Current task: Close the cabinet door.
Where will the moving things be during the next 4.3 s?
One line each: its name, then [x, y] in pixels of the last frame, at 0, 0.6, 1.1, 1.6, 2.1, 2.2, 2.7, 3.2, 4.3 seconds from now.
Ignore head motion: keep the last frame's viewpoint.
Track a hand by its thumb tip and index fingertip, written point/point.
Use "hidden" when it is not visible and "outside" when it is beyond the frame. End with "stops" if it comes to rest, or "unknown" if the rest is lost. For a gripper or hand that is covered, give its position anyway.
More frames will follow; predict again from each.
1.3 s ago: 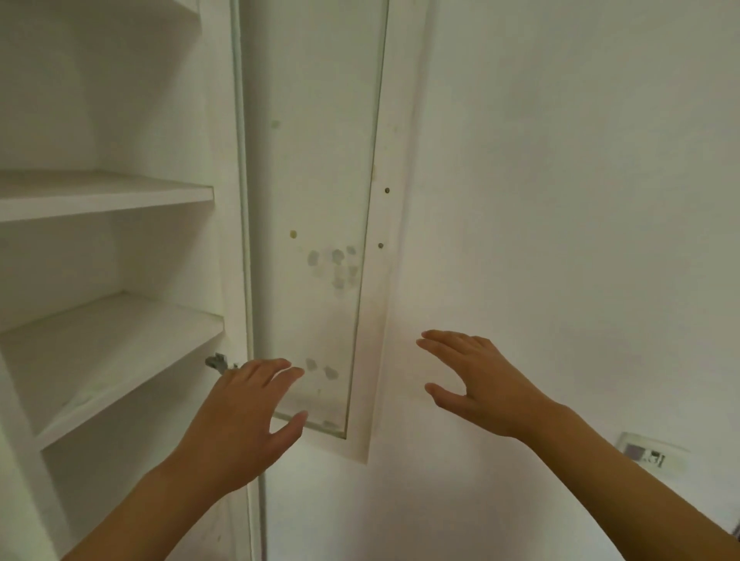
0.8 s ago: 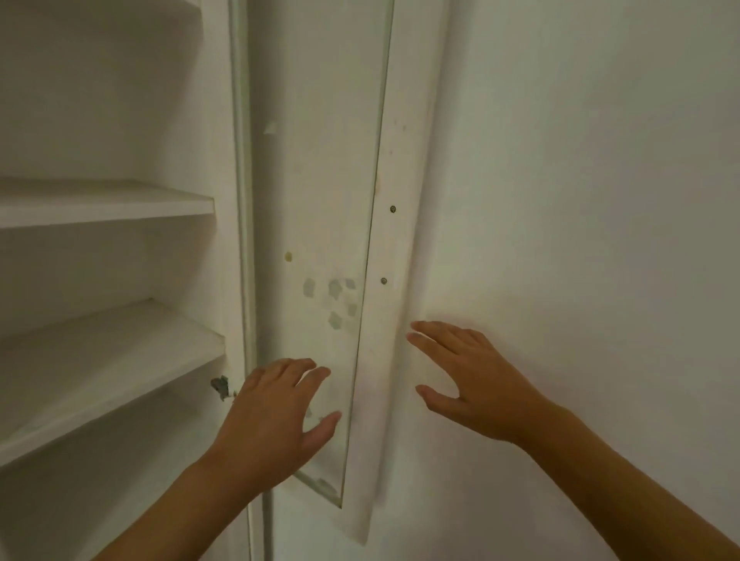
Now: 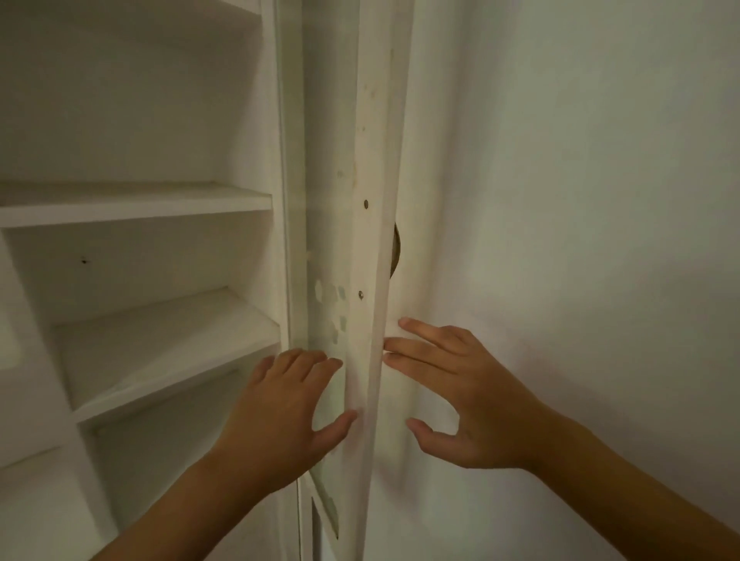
white cabinet door with glass panel: [339, 237] [192, 219] [179, 206] [159, 184] [150, 185] [152, 187] [170, 186] [172, 182] [173, 179]
left hand: [355, 411]/[337, 369] [149, 410]/[147, 370] [95, 392]/[81, 358] [38, 358]/[2, 314] [13, 368]/outside [20, 369]/[3, 324] [35, 338]/[7, 296] [44, 336]/[5, 289] [22, 332]/outside
right hand: [403, 417]/[386, 352] [200, 391]/[176, 327] [124, 310]/[98, 242] [75, 277]/[32, 200] [95, 317]/[67, 229] [102, 320]/[71, 239] [123, 309]/[93, 249] [121, 305]/[98, 250] [116, 304]/[93, 250]

